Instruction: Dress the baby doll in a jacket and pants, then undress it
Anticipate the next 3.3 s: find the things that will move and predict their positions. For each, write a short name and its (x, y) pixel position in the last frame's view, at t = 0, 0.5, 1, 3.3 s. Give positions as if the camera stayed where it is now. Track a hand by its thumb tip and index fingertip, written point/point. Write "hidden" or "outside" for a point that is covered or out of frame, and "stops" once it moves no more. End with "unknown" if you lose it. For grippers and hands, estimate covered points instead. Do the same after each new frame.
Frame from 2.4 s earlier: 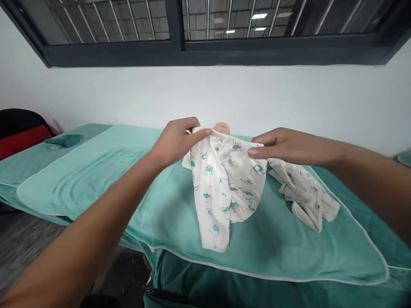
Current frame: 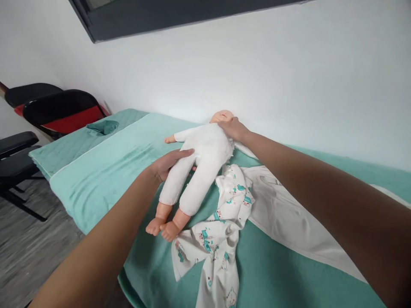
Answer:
white baby pants with teal print: (220, 229) (220, 229) (321, 288) hidden
white baby jacket: (289, 218) (289, 218) outside hidden
left hand: (195, 148)/(197, 157) (210, 176)/(204, 167) outside unknown
right hand: (217, 123)/(223, 118) (267, 147)/(269, 154) outside/(363, 259) outside

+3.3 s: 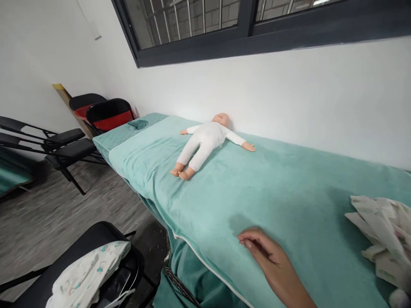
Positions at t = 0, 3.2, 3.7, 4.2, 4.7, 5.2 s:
cream baby wrap jacket: (382, 224) (382, 224) (382, 224) (382, 224) (376, 250) outside
cream baby pants with brown print: (397, 269) (397, 269) (397, 269) (397, 269) (397, 269) outside

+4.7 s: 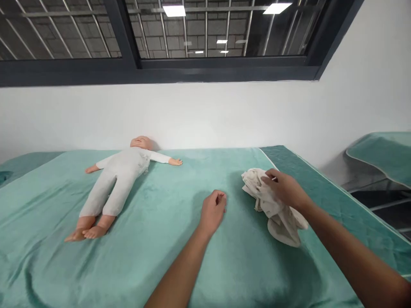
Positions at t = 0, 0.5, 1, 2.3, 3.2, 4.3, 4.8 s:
cream baby wrap jacket: (268, 197) (284, 168) (250, 130) (229, 199) (210, 194) (212, 199) (207, 197)
cream baby pants with brown print: (288, 228) (269, 197) (280, 211) (294, 210) stops
left hand: (225, 193)/(226, 199) (257, 213)/(261, 204) (255, 213)/(258, 203) (200, 184)/(205, 180) (141, 178)/(141, 171) (195, 185)/(188, 177) (186, 175)/(181, 173)
right hand: (263, 177)/(266, 182) (281, 130)/(282, 134) (262, 77)/(258, 82) (247, 181)/(249, 183) (270, 165)/(264, 158) (225, 179)/(237, 169) (218, 172)/(230, 165)

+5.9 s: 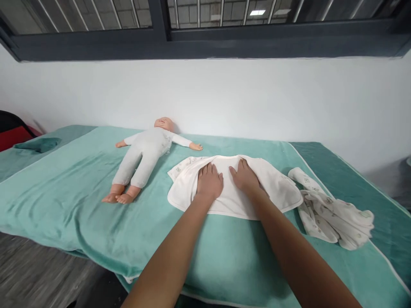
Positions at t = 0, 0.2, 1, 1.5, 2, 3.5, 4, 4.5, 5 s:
cream baby wrap jacket: (227, 188) (226, 187) (227, 186) (226, 188) (222, 190) (220, 188) (220, 188) (217, 189) (230, 187)
left hand: (220, 172)/(213, 163) (220, 172)/(213, 163) (220, 195)/(217, 202) (212, 192)/(208, 205) (176, 173)/(171, 170) (191, 175)/(191, 167) (187, 173)/(187, 170) (185, 172)/(184, 172) (183, 170)/(182, 171)
right hand: (231, 166)/(241, 159) (232, 169)/(239, 161) (233, 185)/(242, 173) (235, 191)/(240, 179) (214, 174)/(221, 165) (230, 169)/(238, 162) (231, 175)/(238, 166) (216, 174)/(221, 165) (197, 176)/(202, 165)

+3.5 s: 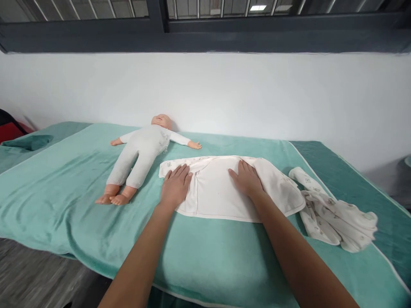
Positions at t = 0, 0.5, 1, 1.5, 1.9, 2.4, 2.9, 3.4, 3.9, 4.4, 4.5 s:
cream baby wrap jacket: (220, 188) (220, 188) (217, 189) (230, 187) (231, 187) (232, 185) (232, 186) (232, 186) (231, 186) (224, 188) (225, 188)
left hand: (190, 174)/(190, 166) (186, 172)/(186, 169) (184, 172)/(183, 171) (182, 169)/(181, 170) (184, 170)/(184, 172) (185, 170)/(185, 172) (183, 175)/(188, 165) (194, 180)/(196, 181) (195, 179)/(199, 178) (201, 192)/(202, 178) (201, 192)/(202, 179)
right hand: (230, 169)/(239, 161) (231, 174)/(239, 165) (216, 174)/(221, 164) (196, 175)/(202, 164) (193, 183)/(196, 169) (197, 182)/(193, 179) (203, 167)/(204, 161) (202, 168)/(197, 163) (198, 171)/(197, 163) (217, 183)/(216, 170) (238, 181)/(238, 168)

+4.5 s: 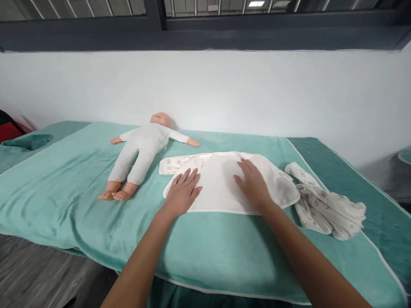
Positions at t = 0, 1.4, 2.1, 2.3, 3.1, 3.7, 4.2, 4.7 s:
left hand: (200, 187)/(201, 175) (179, 170)/(172, 161) (179, 163)/(178, 161) (178, 157)/(177, 156) (196, 155)/(193, 155) (206, 161)/(204, 153) (147, 144)/(145, 140) (137, 138)/(146, 147)

